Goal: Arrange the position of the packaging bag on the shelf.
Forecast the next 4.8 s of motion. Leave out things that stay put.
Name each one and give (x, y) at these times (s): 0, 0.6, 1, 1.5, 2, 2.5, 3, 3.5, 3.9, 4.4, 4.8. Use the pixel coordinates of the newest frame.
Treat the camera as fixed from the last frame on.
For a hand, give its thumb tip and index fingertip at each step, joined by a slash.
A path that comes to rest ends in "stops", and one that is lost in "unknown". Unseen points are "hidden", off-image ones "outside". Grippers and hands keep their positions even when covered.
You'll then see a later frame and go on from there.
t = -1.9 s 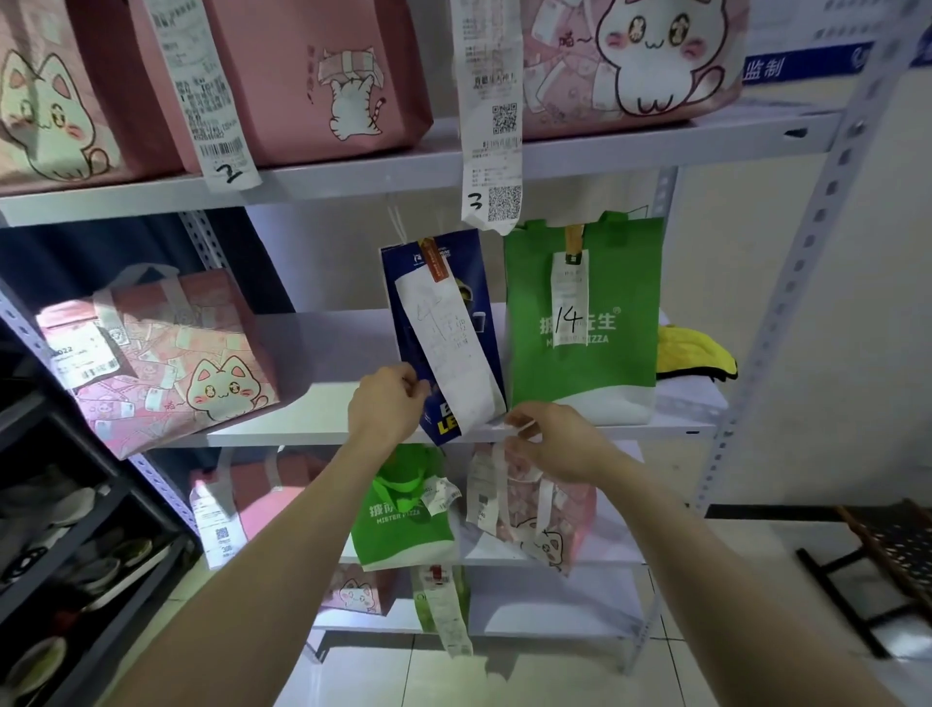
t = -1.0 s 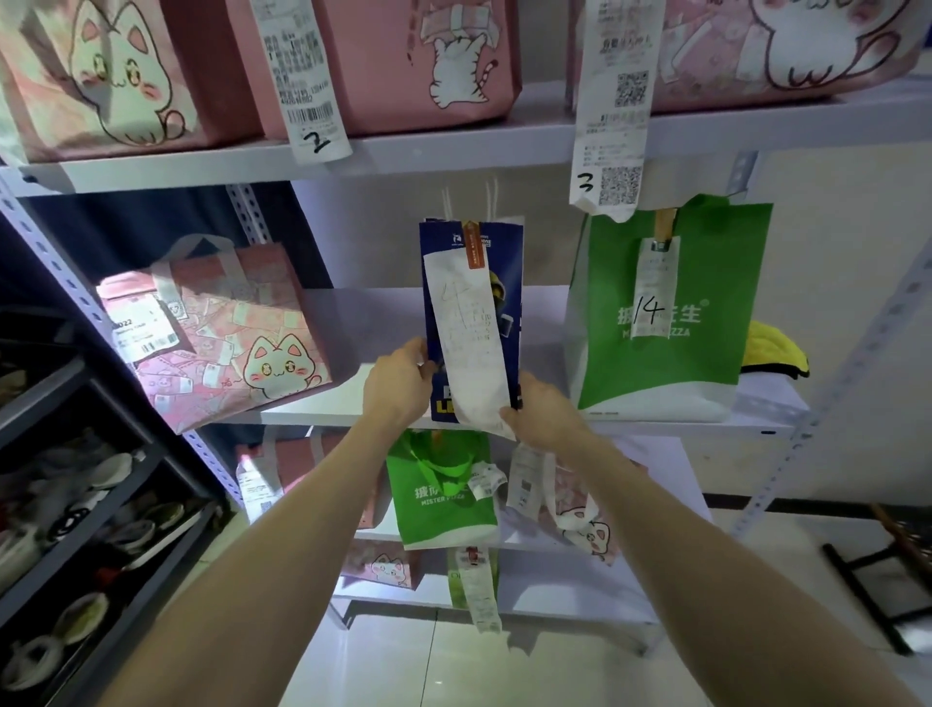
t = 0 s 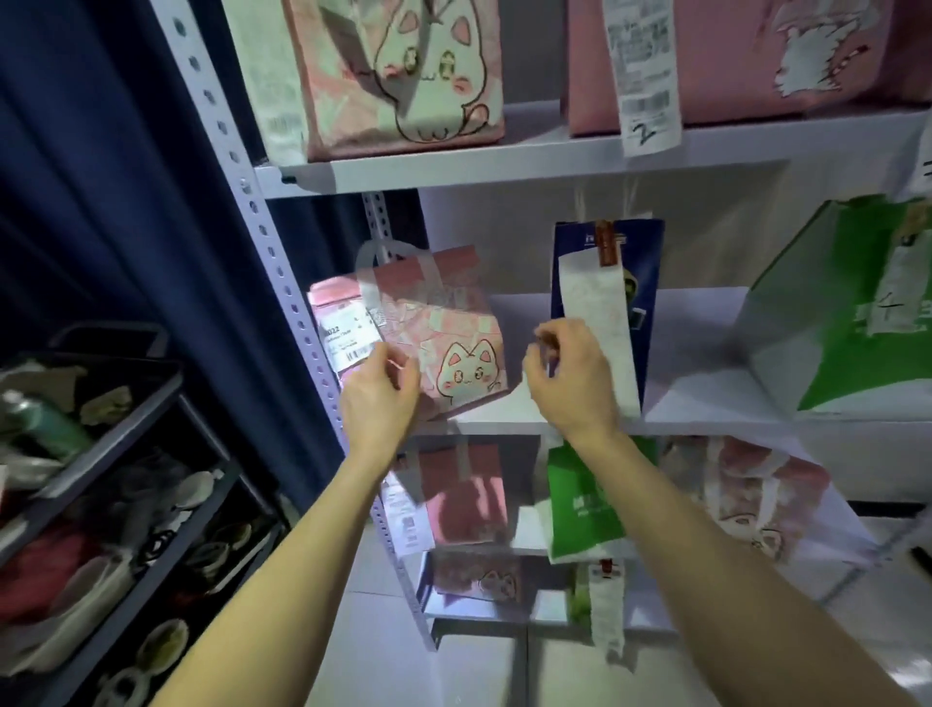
pink cat bag with small barcode label: (419, 335) (420, 355) (438, 444) (569, 673) outside (737, 673) (691, 584) (688, 593) stops
left hand: (411, 358)/(404, 367) (338, 387)/(341, 405) (329, 486)/(335, 493) (471, 670)/(474, 691) outside (679, 682)/(672, 671) (651, 606)/(639, 582) (686, 684)/(667, 645) (692, 675)/(673, 631) (624, 467)/(598, 435) (584, 419)/(543, 349)
right hand: (531, 346)/(541, 333) (486, 371)/(506, 358) (516, 461)/(526, 443) (659, 680)/(658, 666) outside outside/(799, 675) (742, 624)/(742, 602) (766, 684)/(766, 654) (771, 660)/(758, 634) (693, 457)/(689, 447) (609, 402)/(620, 365)

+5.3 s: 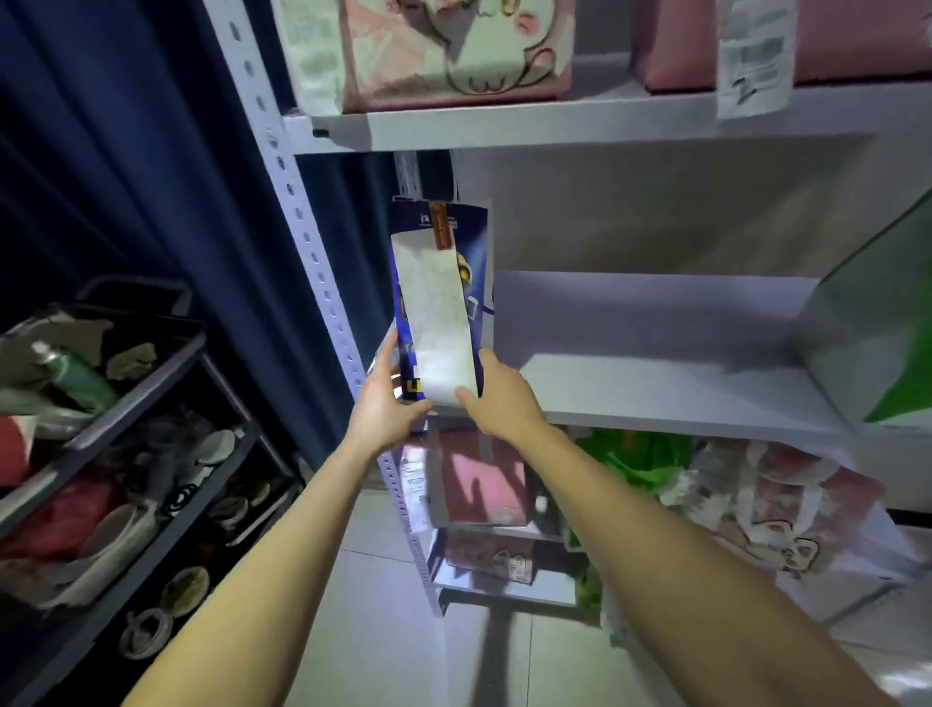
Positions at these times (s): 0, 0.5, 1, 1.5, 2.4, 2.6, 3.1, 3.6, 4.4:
blue paper bag with long receipt: (441, 300) (416, 302) stops
green pizza bag marked 14: (881, 321) (881, 321) (881, 321) (881, 321) (693, 297) (607, 298) (589, 296) stops
left hand: (432, 405)/(400, 326) (394, 398)/(372, 339) (564, 425)/(568, 400) (877, 420)/(839, 386) (669, 399)/(648, 368) (585, 399)/(564, 366) (545, 409)/(526, 361) (578, 588)/(571, 545) outside/(556, 654)
right hand: (460, 389)/(475, 366) (441, 392)/(461, 364) (632, 452)/(639, 437) outside (778, 404)/(781, 356) (680, 400)/(687, 353) (650, 424)/(667, 374) (690, 606)/(689, 583) outside/(653, 656)

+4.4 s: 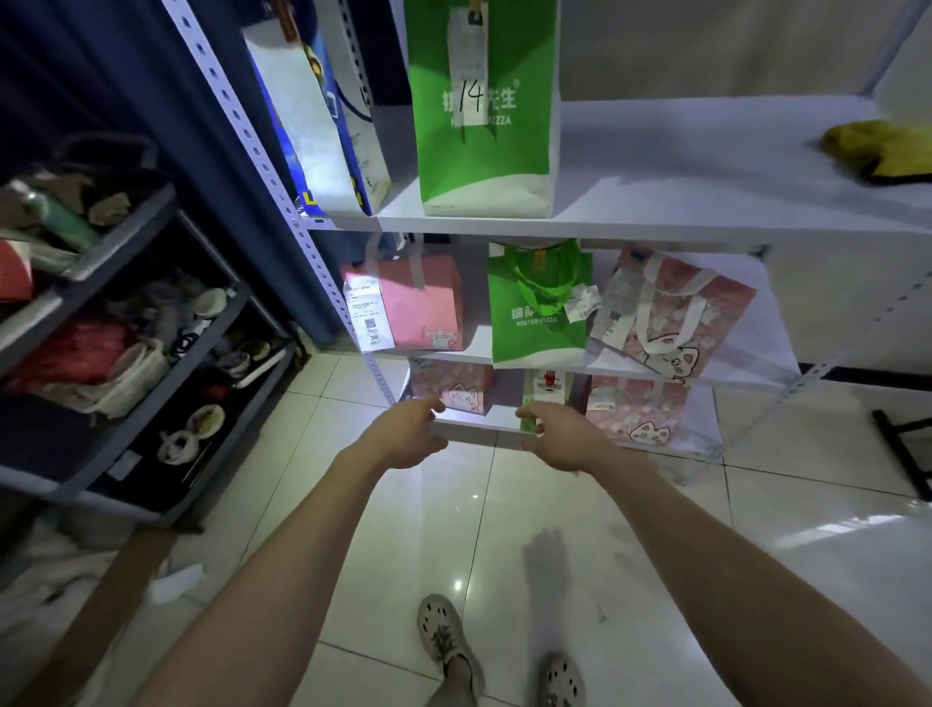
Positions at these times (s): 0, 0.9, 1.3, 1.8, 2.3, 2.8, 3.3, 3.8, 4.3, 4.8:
pink cat bag marked 39: (450, 386) (450, 386) (450, 386) (450, 368) (450, 401) (437, 452) (630, 410) (771, 179) (751, 93) (742, 112)
left hand: (444, 438)/(441, 408) (392, 428)/(390, 412) (429, 456)/(423, 442) (436, 398)/(423, 391) (422, 430)/(413, 414) (396, 494)/(382, 463) (544, 463)/(524, 412) (644, 262)/(632, 211) (648, 177)/(637, 138) (650, 205)/(624, 164)
right hand: (517, 438)/(519, 412) (443, 423)/(452, 410) (459, 443)/(469, 430) (469, 411)/(486, 397) (473, 440)/(483, 425) (474, 514)/(487, 483) (670, 487)/(711, 439) (812, 282)/(860, 236) (803, 187)/(835, 139) (777, 217)/(799, 187)

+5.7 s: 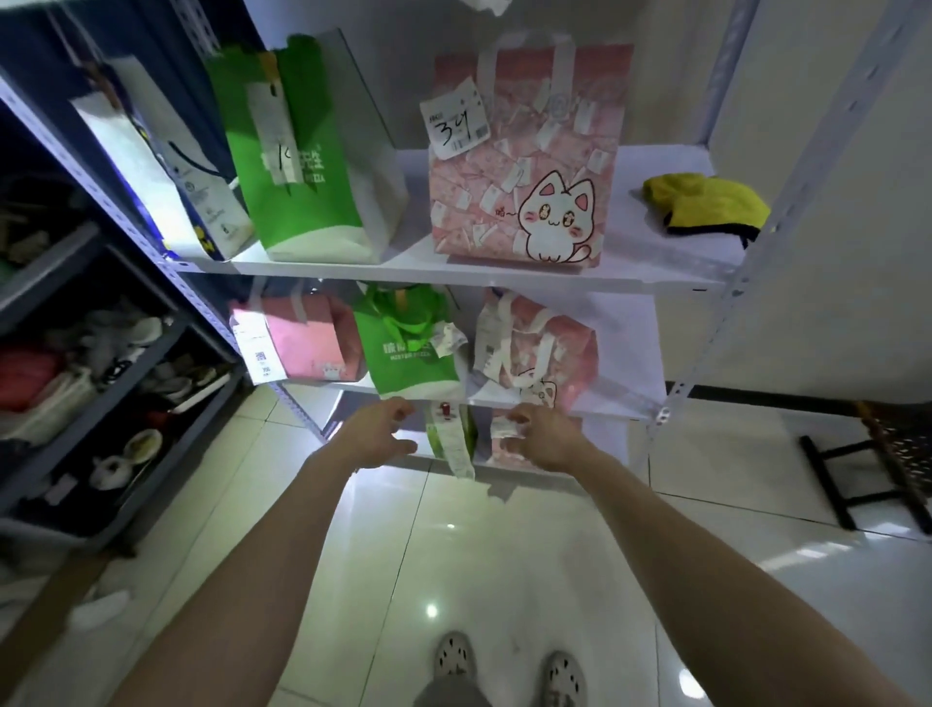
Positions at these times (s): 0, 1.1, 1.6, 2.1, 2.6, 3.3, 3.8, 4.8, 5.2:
plain pink bag with receipt: (296, 338) (296, 338) (296, 338) (296, 338) (296, 338) (296, 338) (301, 335) (362, 492) (521, 495)
left hand: (414, 447)/(408, 411) (259, 482)/(270, 450) (310, 464)/(321, 435) (414, 412)/(423, 391) (420, 387)/(425, 365) (288, 363)/(290, 345) (256, 329)/(254, 321) (347, 417)/(355, 415) (489, 407)/(505, 397)
right hand: (502, 444)/(509, 419) (334, 493)/(357, 468) (383, 489)/(402, 470) (486, 435)/(502, 422) (489, 391)/(500, 381) (348, 372)/(361, 364) (318, 336)/(340, 330) (385, 473)/(405, 470) (572, 489)/(573, 505)

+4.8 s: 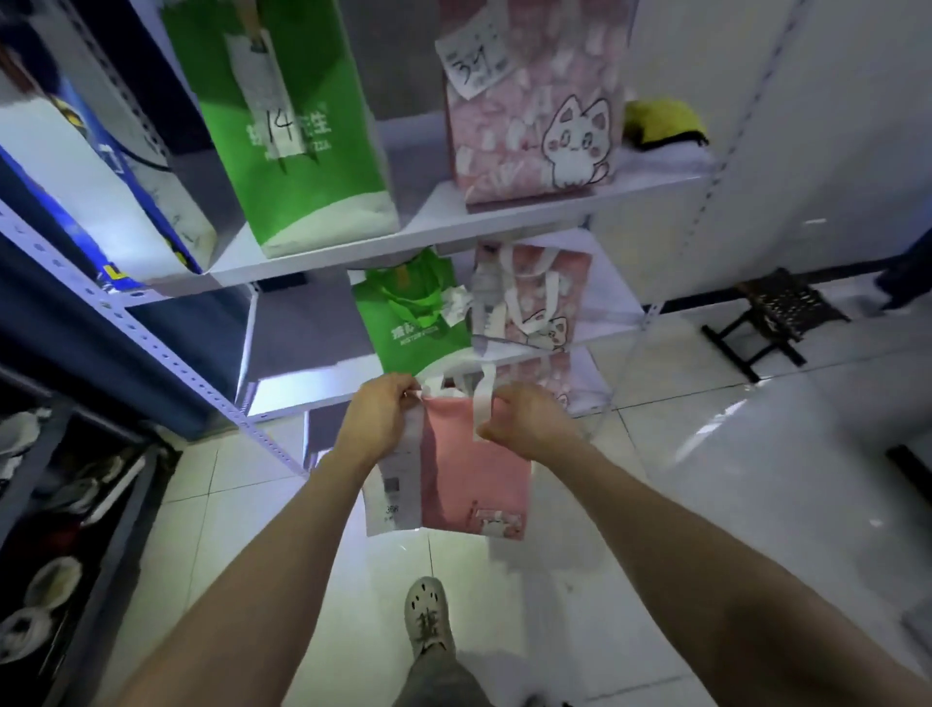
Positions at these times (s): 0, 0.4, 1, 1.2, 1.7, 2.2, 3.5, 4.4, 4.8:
plain pink bag with receipt: (454, 466) (600, 408) (643, 353) (642, 347) (585, 345) (552, 330) (589, 300) stops
pink cat bag with long receipt: (530, 296) (530, 296) (531, 290) (532, 295) (491, 297) (468, 301) (488, 292) (485, 302) (517, 329)
left hand: (410, 400)/(416, 396) (548, 340)/(558, 327) (579, 293)/(582, 276) (576, 291)/(578, 273) (519, 314)/(525, 294) (486, 311)/(484, 287) (479, 373)/(468, 353) (412, 403)/(409, 385) (444, 429)/(437, 412)
right hand: (484, 431)/(501, 422) (653, 378)/(659, 391) (713, 330)/(708, 340) (712, 311)/(702, 329) (643, 303)/(642, 315) (619, 291)/(614, 302) (544, 325)/(544, 325) (510, 334)/(507, 342) (551, 373)/(545, 379)

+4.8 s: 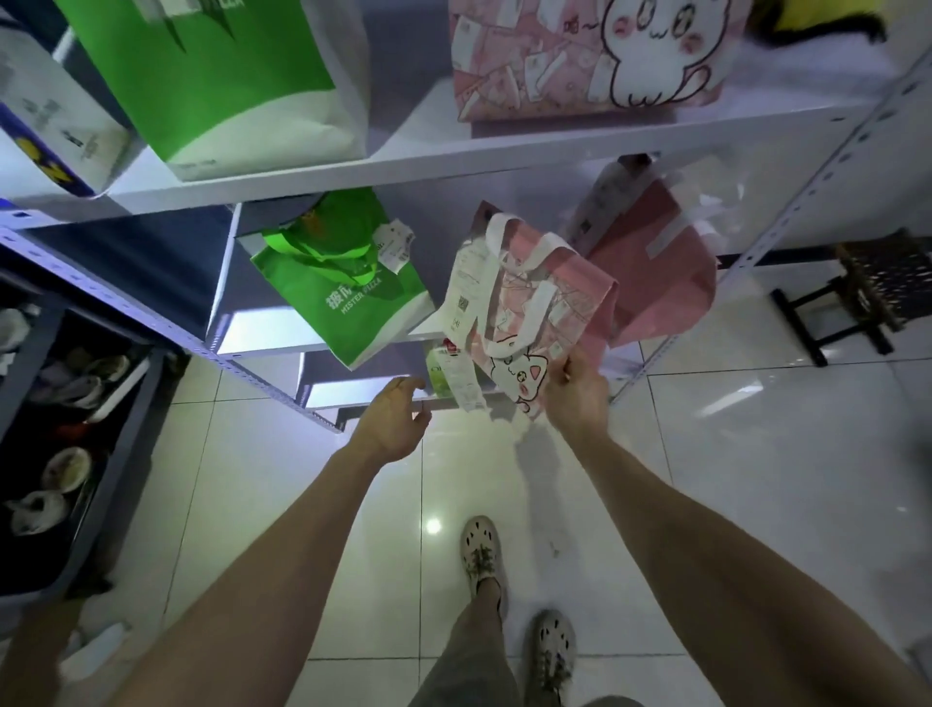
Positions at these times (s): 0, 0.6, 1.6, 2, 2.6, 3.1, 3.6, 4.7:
pink cat bag with long receipt: (527, 309) (438, 423) (156, 393) (187, 359) (223, 321) (247, 280) stops
green pizza bag with folded handles: (344, 274) (344, 274) (334, 276) (366, 266) (443, 255) stops
left hand: (424, 412)/(421, 387) (374, 459)/(339, 429) (141, 419)/(140, 402) (167, 390)/(164, 374) (191, 342)/(188, 323) (214, 328)/(213, 312) (236, 332)/(232, 318) (353, 323)/(357, 309)
right hand: (565, 365)/(556, 372) (519, 435)/(509, 448) (329, 349)/(351, 359) (375, 334)/(386, 348) (356, 312)/(368, 345) (343, 319)/(336, 298) (339, 317)/(348, 304) (464, 328)/(477, 322)

